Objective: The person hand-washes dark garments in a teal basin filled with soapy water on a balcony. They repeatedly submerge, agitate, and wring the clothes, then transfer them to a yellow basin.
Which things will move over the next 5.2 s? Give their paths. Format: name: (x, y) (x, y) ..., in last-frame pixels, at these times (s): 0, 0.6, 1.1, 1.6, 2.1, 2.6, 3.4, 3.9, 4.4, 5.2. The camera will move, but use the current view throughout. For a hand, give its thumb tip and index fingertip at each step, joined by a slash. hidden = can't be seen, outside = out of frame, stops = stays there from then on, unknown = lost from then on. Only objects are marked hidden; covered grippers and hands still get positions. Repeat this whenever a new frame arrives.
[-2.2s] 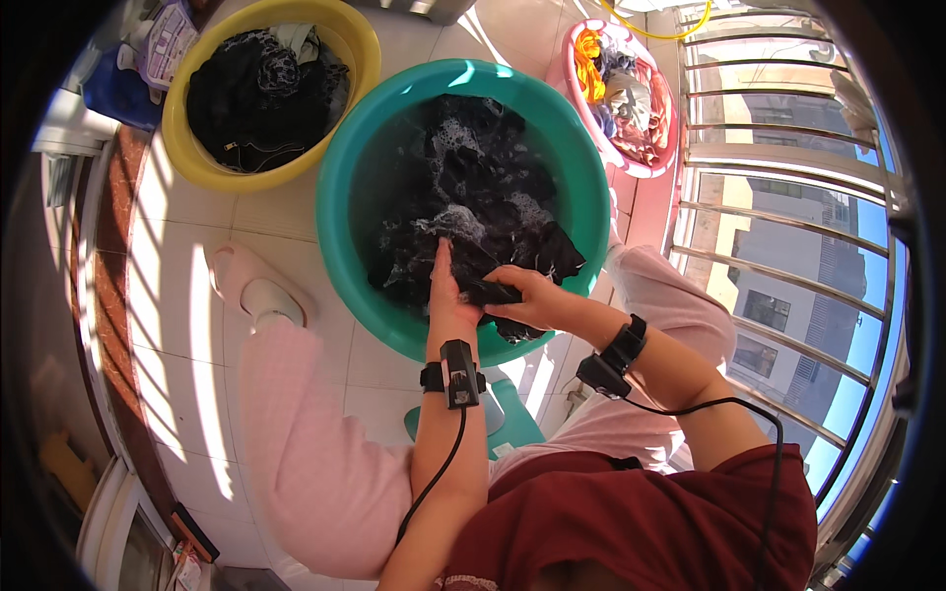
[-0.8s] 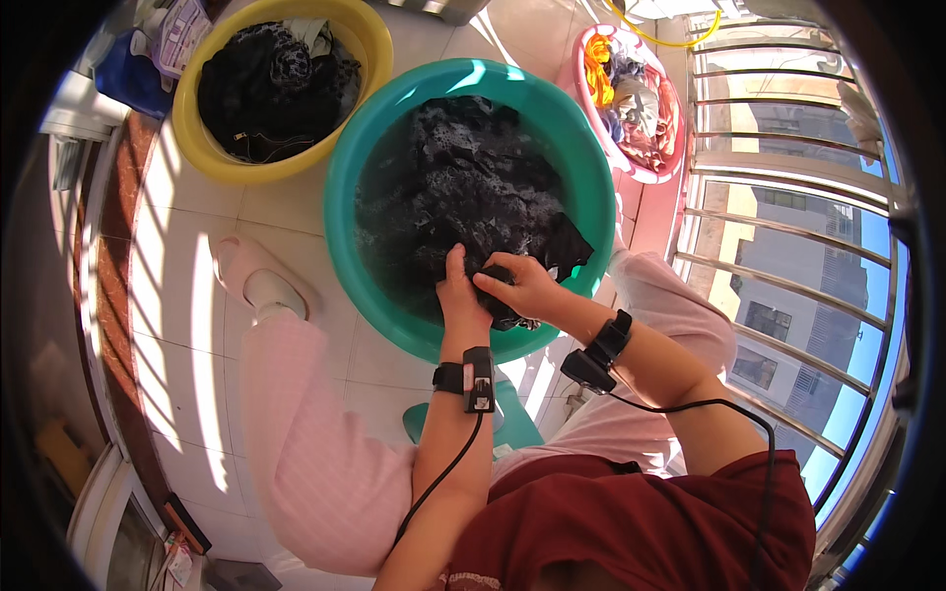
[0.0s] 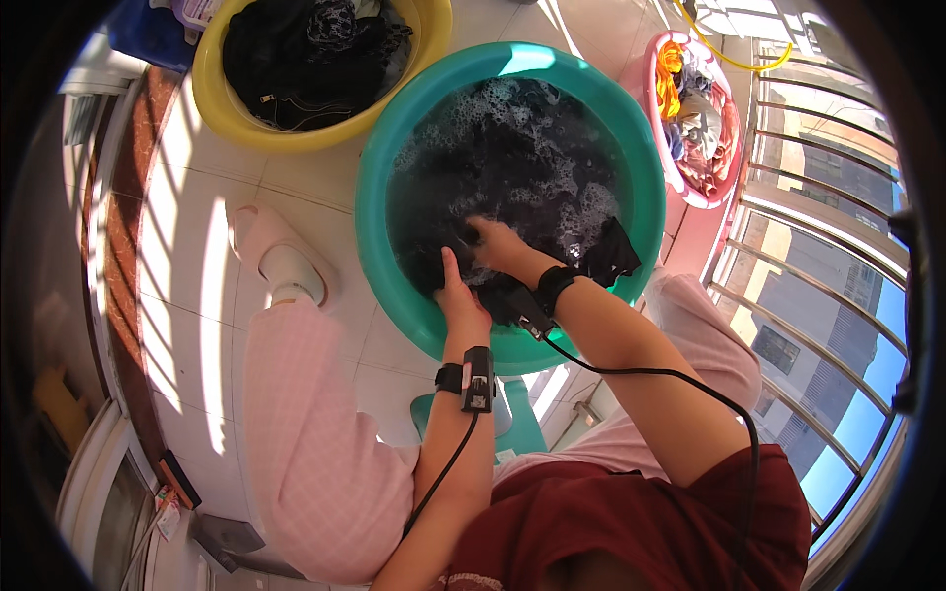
black garment: (491, 214) (498, 224) (486, 214) (503, 241) (492, 226) (509, 236) (494, 224) (534, 251) (566, 297) (614, 306)
left hand: (445, 252)/(460, 259) (472, 251)/(483, 247) (430, 263)/(448, 266) (484, 251)/(500, 249) (466, 270)/(454, 271) (473, 258)/(487, 251) (458, 269)/(449, 280) (524, 258)/(521, 254) (561, 280)/(558, 262) (537, 288)/(520, 249)
right hand: (465, 252)/(464, 225) (480, 250)/(489, 236) (468, 265)/(462, 231) (498, 306)/(516, 271) (477, 267)/(470, 242) (492, 309)/(508, 290) (480, 269)/(469, 250) (540, 338)/(556, 296) (594, 326)/(599, 297) (690, 318)/(700, 289)

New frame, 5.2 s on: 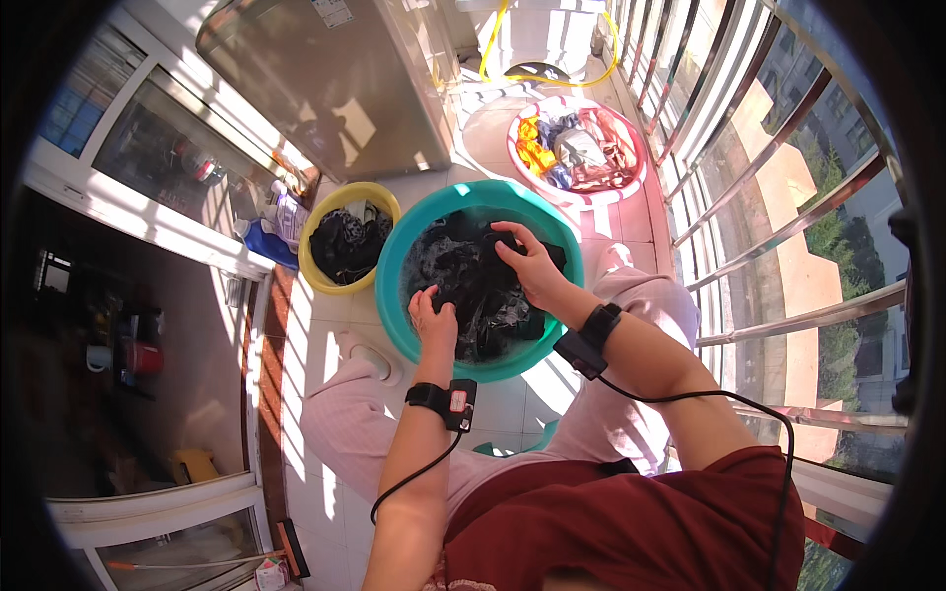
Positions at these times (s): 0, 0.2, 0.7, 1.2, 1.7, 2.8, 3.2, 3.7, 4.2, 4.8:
black garment: (479, 281) (474, 292) (477, 285) (475, 300) (456, 294) (467, 302) (462, 282) (462, 294) (463, 290) (456, 282)
left hand: (447, 297)/(432, 283) (450, 275)/(472, 273) (448, 278)/(431, 266) (446, 296)/(443, 289) (417, 270)/(431, 277) (442, 274)/(460, 274) (434, 273)/(444, 276) (435, 267)/(462, 270) (436, 272)/(456, 274) (430, 263)/(443, 270)
right hand: (492, 248)/(487, 232) (465, 288)/(455, 275) (492, 241)/(491, 233) (489, 254)/(490, 246) (437, 292)/(439, 281) (443, 256)/(455, 270) (421, 286)/(435, 292) (449, 250)/(461, 261) (428, 277)/(442, 276) (420, 304)/(432, 306)

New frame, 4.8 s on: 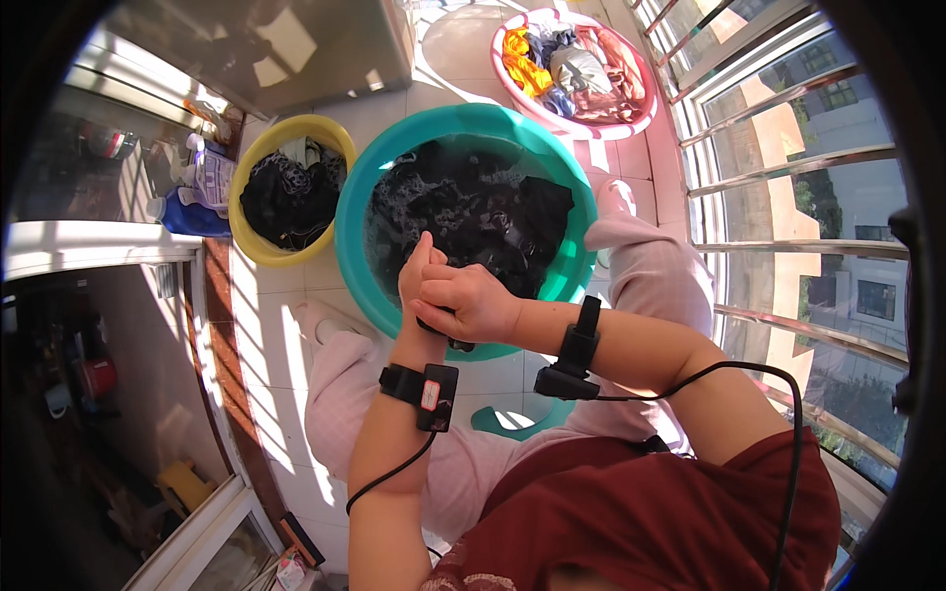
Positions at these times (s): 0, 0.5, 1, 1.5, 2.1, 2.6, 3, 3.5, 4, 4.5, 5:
black garment: (467, 259) (468, 272) (485, 274) (479, 254) (480, 272) (463, 271) (452, 260) (480, 271) (503, 256) (516, 276) (504, 276)
left hand: (424, 232)/(445, 241) (421, 233)/(433, 231) (457, 239)/(476, 238) (428, 234)/(458, 240) (440, 238)/(460, 232) (416, 224)/(437, 230) (406, 246)/(382, 225) (371, 291)/(380, 256) (478, 286)/(470, 258) (466, 280)/(448, 265) (472, 309)/(439, 246)
right hand: (422, 296)/(438, 295) (463, 245)/(461, 234) (450, 219)/(474, 239) (425, 281)/(449, 288) (432, 228)/(457, 239) (462, 230)/(475, 216) (525, 269)/(513, 254) (573, 249)/(578, 237) (564, 252)/(581, 248) (574, 263)/(599, 243) (563, 252)/(566, 242)

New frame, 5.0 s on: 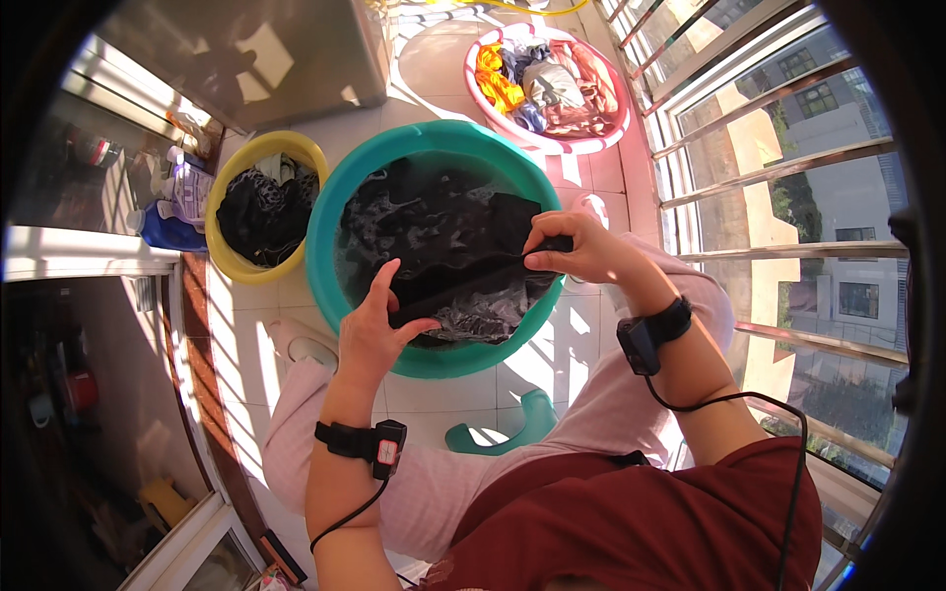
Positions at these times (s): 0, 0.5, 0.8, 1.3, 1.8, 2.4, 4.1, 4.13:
black garment: (467, 293) (462, 293) (461, 301) (453, 255) (435, 277) (473, 293) (303, 249) (283, 248)
left hand: (437, 326)/(404, 264) (419, 307)/(392, 301) (411, 295)/(389, 288) (234, 115)/(241, 132) (314, 186)/(300, 178) (447, 286)/(353, 241) unknown
right hand: (526, 267)/(529, 257) (515, 273)/(515, 249) (513, 255)/(512, 235) (588, 25)/outside (515, 131)/(514, 99) (456, 250)/(458, 193) (436, 226)/(435, 179) (443, 210)/(441, 167)

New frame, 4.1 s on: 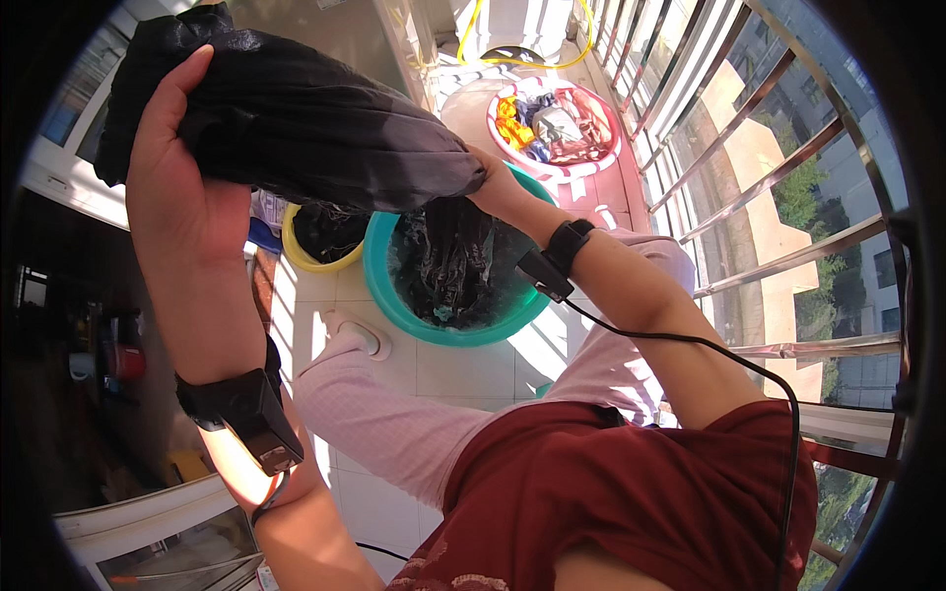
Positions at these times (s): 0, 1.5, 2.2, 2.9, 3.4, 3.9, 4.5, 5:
black garment: (355, 145) (476, 291) (471, 282) (461, 229) (471, 271) (483, 306) (462, 269) (443, 195)
left hand: (197, 66)/(216, 50) (480, 341)/(464, 314) (456, 318)/(454, 311) (416, 243)/(413, 225) (467, 320)/(467, 288) (487, 341)/(487, 331) (459, 278)/(454, 271) (424, 172)/(442, 164)
right hand: (443, 182)/(442, 158) (517, 319)/(506, 297) (511, 321)/(505, 307) (509, 216)/(505, 205) (502, 313)/(494, 283) (521, 325)/(524, 324) (482, 315)/(480, 277) (446, 259)/(463, 190)

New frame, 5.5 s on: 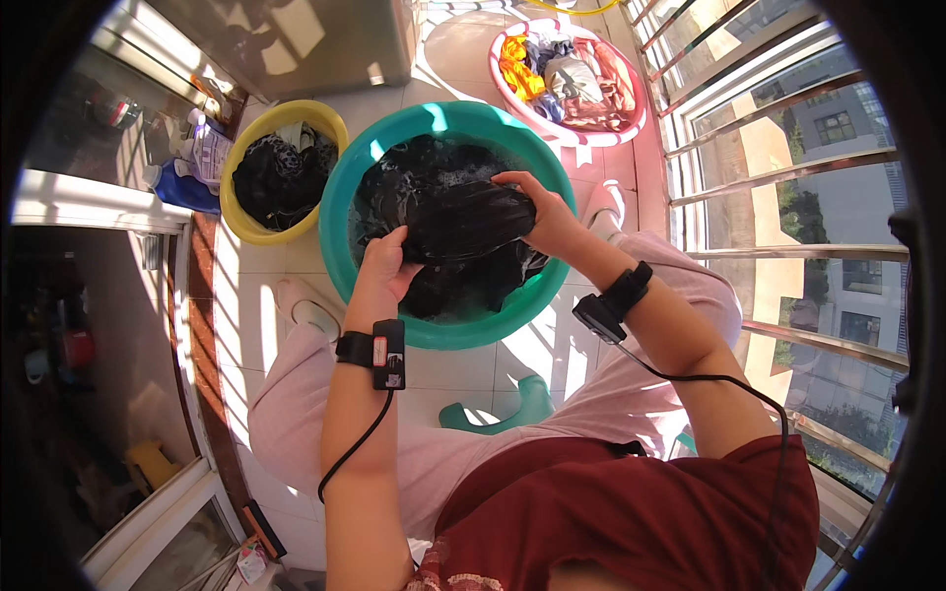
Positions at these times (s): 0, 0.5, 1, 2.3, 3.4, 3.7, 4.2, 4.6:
black garment: (458, 233) (460, 259) (462, 262) (464, 247) (462, 264) (467, 263) (465, 269) (457, 219)
left hand: (404, 223)/(416, 220) (477, 314)/(457, 264) (471, 309)/(452, 281) (454, 247)/(442, 217) (479, 309)/(470, 295) (485, 307)/(466, 275) (412, 256)/(416, 247) (397, 264)/(406, 250)
right hand: (502, 223)/(493, 181) (515, 274)/(483, 262) (497, 267)/(485, 252) (484, 241)/(464, 201) (497, 281)/(491, 268) (513, 272)/(497, 260) (496, 244)/(485, 206) (494, 142)/(495, 86)

